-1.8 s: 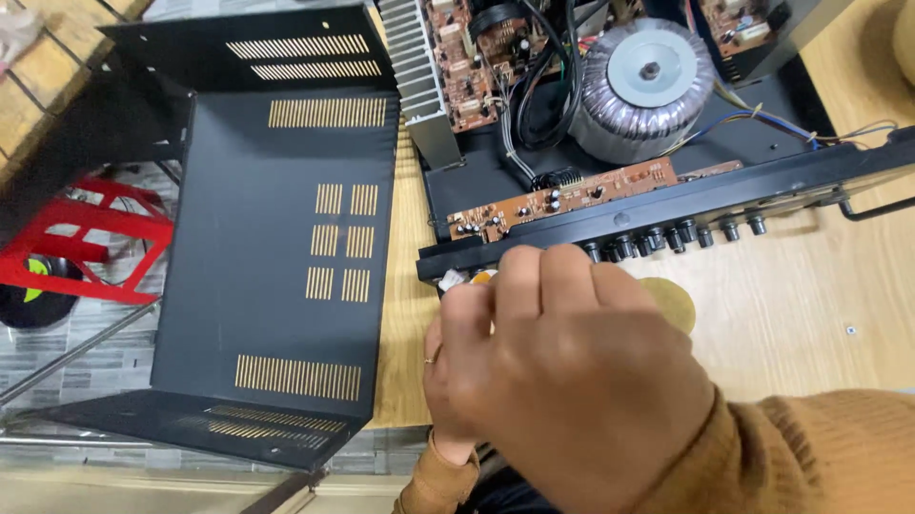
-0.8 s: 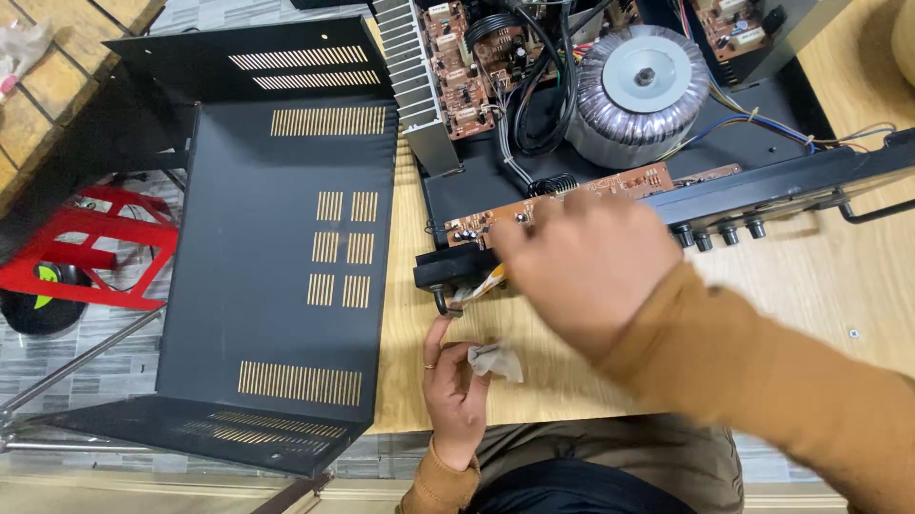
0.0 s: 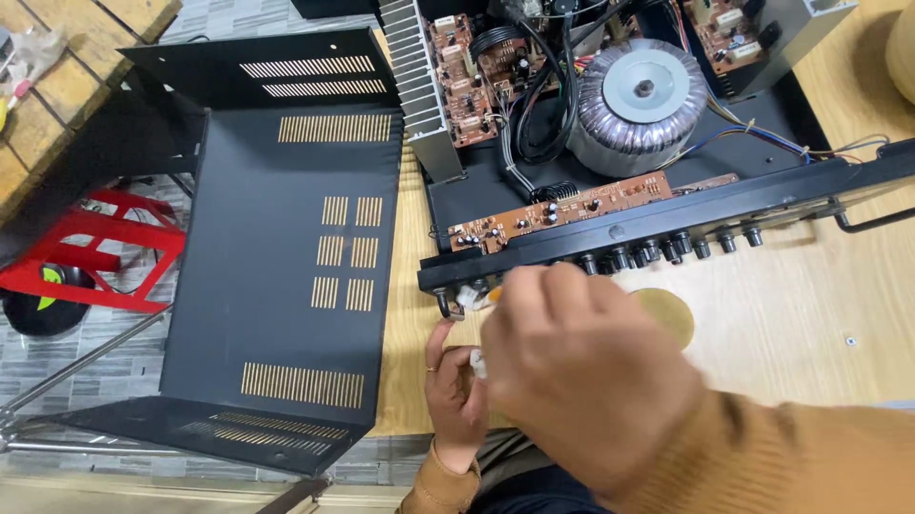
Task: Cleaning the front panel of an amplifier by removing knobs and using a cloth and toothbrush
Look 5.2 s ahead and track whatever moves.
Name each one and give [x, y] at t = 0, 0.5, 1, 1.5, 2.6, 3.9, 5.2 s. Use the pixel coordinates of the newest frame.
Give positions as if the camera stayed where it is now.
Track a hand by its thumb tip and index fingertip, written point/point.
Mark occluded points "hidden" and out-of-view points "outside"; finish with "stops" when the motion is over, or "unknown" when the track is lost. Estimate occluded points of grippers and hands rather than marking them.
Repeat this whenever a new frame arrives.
white and orange toothbrush: [497, 294] [512, 295] [520, 302] [505, 295] [572, 310] [540, 301] [567, 292]
right hand: [525, 316]/[534, 342] [539, 321]/[544, 338] [549, 314]/[545, 316] [530, 320]/[532, 334] [606, 326]/[610, 305] [573, 315]/[585, 302] [593, 304]/[603, 292]

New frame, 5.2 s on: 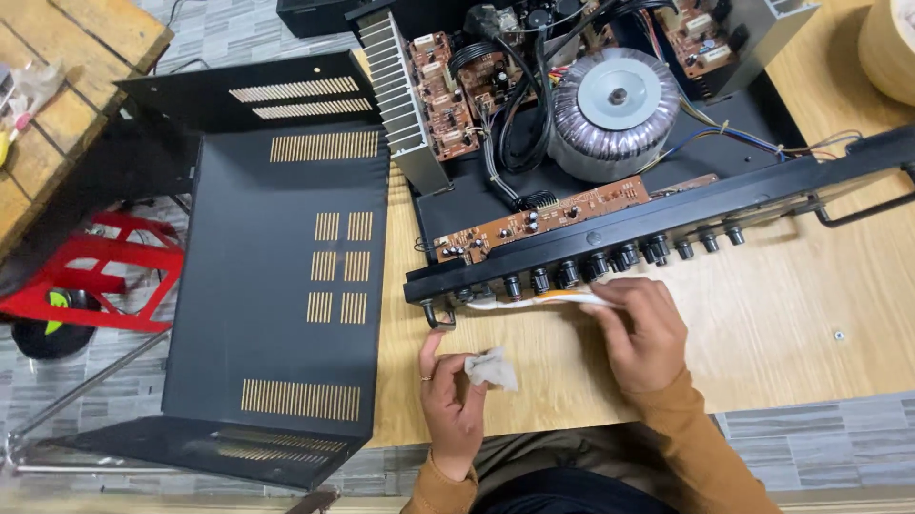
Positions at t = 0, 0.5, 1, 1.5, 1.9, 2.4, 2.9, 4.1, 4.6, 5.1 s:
white and orange toothbrush: [555, 296] [531, 304] [562, 297] [640, 337] hidden hidden hidden [603, 339] [612, 348] [568, 292]
left hand: [482, 373]/[480, 361] [482, 373]/[480, 362] [481, 374]/[481, 362] [483, 372]/[484, 360] [474, 375]/[474, 377] [476, 371]/[474, 352] [473, 373]/[468, 381] [483, 373]/[485, 369] stops
right hand: [581, 306]/[590, 294] [565, 315]/[577, 303] [585, 310]/[599, 298] [709, 363]/[675, 328] [430, 328]/[474, 357] [464, 290]/[474, 319] [454, 290]/[469, 317] [629, 357]/[640, 342] [648, 364]/[661, 345] [589, 304]/[614, 294]

